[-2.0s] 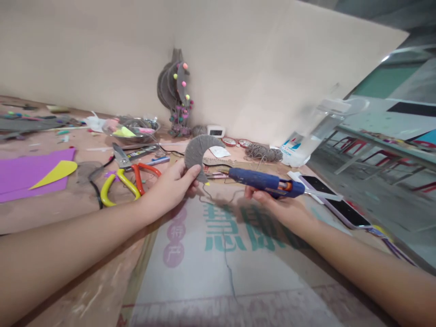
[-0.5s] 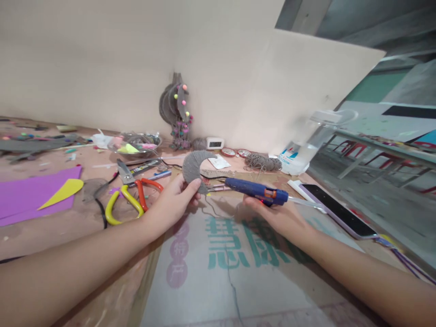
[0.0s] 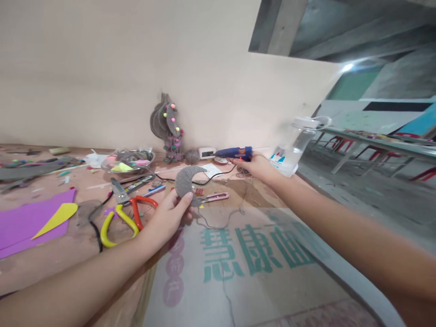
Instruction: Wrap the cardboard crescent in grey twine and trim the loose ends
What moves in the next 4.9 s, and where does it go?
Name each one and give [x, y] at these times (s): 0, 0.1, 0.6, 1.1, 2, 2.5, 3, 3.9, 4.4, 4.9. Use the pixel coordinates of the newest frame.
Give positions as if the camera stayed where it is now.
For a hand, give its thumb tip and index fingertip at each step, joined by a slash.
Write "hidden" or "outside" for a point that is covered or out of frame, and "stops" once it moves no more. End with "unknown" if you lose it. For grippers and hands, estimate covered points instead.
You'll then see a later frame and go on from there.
twine-wrapped cardboard crescent: [183, 180] [183, 180] [184, 182] [184, 182] [184, 182] [191, 191] [195, 193] [198, 194] [195, 194] [190, 185]
blue hot glue gun: [236, 153] [228, 155] [225, 165] [221, 161] [222, 165] stops
grey twine strand: [219, 226] [219, 226] [219, 226] [219, 226] [219, 226] [206, 226] [207, 217] [210, 214] [211, 215] [215, 209]
left hand: [196, 192]/[192, 199] [196, 193]/[192, 199] [198, 195]/[192, 201] [201, 196]/[193, 201] [197, 196]/[193, 199] [199, 202]/[202, 198] [209, 224]/[208, 209] [207, 229]/[207, 213] [209, 228]/[206, 215] [208, 219]/[200, 211]
right hand: [232, 162]/[235, 161] [227, 162]/[230, 161] [227, 171]/[229, 168] [224, 167]/[225, 163] [210, 219]/[213, 213] [209, 229]/[207, 230] [211, 216]/[209, 219] [212, 214]/[212, 216] [215, 212]/[213, 213] [221, 205]/[221, 210]

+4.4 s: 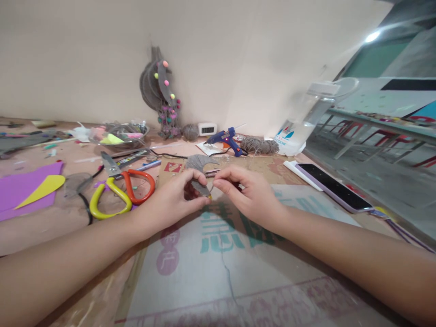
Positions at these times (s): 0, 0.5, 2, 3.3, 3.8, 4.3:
twine-wrapped cardboard crescent: [193, 164] [187, 152] [189, 155] stops
grey twine strand: [212, 188] [217, 182] [214, 197] [213, 193] stops
left hand: [209, 199]/[206, 187] [208, 189]/[198, 181] [204, 191]/[199, 182] [208, 198]/[199, 185] [207, 195]/[197, 188] [205, 192]/[199, 190]
right hand: [216, 181]/[214, 184] [223, 175]/[222, 182] [214, 197]/[212, 182] [215, 187]/[216, 191] stops

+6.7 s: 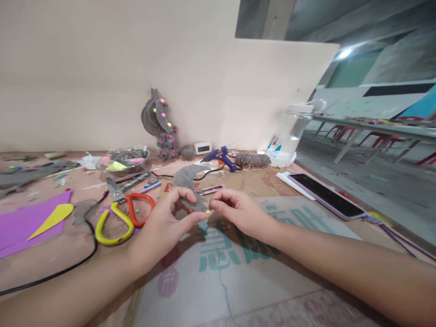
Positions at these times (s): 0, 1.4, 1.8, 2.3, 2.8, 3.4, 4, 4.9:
twine-wrapped cardboard crescent: [184, 177] [209, 190] [196, 194] [197, 190] [181, 178] [177, 179] [177, 179] [172, 178]
blue hot glue gun: [219, 156] [219, 156] [219, 156] [219, 156] [219, 156] [219, 156] [218, 156] [242, 190]
grey twine strand: [209, 208] [215, 233] [215, 233] [215, 233] [202, 212] [203, 228] stops
right hand: [211, 203]/[214, 210] [213, 201]/[211, 205] [206, 203]/[212, 206] [208, 199]/[212, 199] [210, 214]/[208, 218] [230, 174]/[230, 176] [220, 166]/[222, 159] [228, 200]/[232, 202]

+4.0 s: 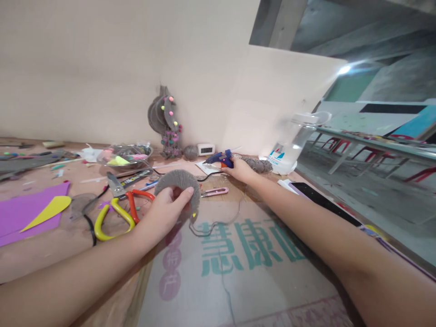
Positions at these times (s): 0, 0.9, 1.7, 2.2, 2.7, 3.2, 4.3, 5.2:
blue hot glue gun: [221, 158] [248, 195] [234, 211] [233, 213] [233, 213] [234, 212] [220, 158] [220, 160]
grey twine strand: [211, 228] [211, 228] [211, 228] [211, 228] [211, 228] [211, 228] [211, 228] [200, 230]
right hand: [223, 168]/[225, 161] [233, 204]/[237, 206] [223, 224]/[232, 219] [222, 225]/[232, 221] [222, 225]/[232, 221] [224, 223]/[234, 220] [219, 162]/[223, 163] [204, 235]/[207, 234]

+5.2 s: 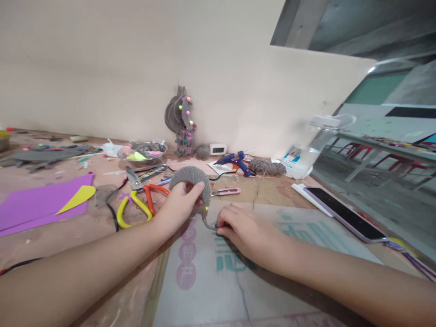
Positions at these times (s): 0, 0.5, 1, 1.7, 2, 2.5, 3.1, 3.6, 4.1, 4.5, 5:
twine-wrapped cardboard crescent: [194, 175] [195, 175] [195, 176] [196, 177] [198, 177] [199, 177] [201, 177] [203, 178] [200, 177] [202, 177] [206, 179]
grey twine strand: [213, 228] [222, 192] [211, 221] [215, 209] [216, 212] [217, 215] [216, 217] [217, 216] [219, 204] stops
left hand: [206, 181]/[203, 195] [207, 182]/[204, 198] [207, 183]/[205, 196] [209, 185]/[205, 199] [210, 186]/[206, 200] [211, 187]/[206, 201] [214, 187]/[210, 200] [214, 190]/[204, 206] [212, 185]/[204, 202] [214, 186]/[205, 203] [217, 192]/[208, 204]
right hand: [218, 233]/[221, 232] [232, 193]/[234, 197] [216, 224]/[218, 216] [220, 206]/[219, 208] [220, 209]/[219, 215] [221, 206]/[219, 212] [214, 210]/[214, 214] [216, 211]/[218, 218] [222, 197]/[219, 208] [220, 201]/[218, 202] [221, 200]/[221, 206]

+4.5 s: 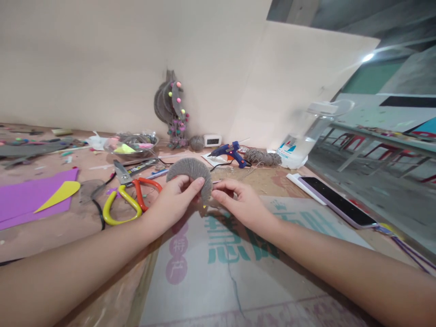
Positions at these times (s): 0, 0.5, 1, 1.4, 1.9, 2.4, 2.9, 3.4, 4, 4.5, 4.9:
twine-wrapped cardboard crescent: [193, 168] [197, 170] [194, 167] [194, 168] [192, 168] [195, 169] [214, 168] [199, 163] [188, 158] [190, 159] [191, 162]
grey twine strand: [211, 198] [212, 197] [211, 198] [210, 202] [210, 199] [215, 194] [214, 206] [213, 207] [224, 194] [236, 194] [237, 194]
left hand: [205, 177]/[197, 195] [209, 183]/[200, 196] [207, 181]/[197, 195] [206, 181]/[196, 197] [206, 180]/[198, 195] [208, 184]/[198, 198] [210, 193]/[213, 200] [205, 179]/[200, 190] [199, 174]/[196, 175] stops
right hand: [213, 193]/[211, 194] [214, 192]/[214, 197] [213, 192]/[213, 201] [212, 197]/[212, 203] [212, 196]/[212, 202] [218, 186]/[214, 191] [214, 194]/[217, 196] [227, 182]/[223, 183] [256, 176]/[252, 179] [281, 180]/[264, 170] [278, 161]/[274, 164]

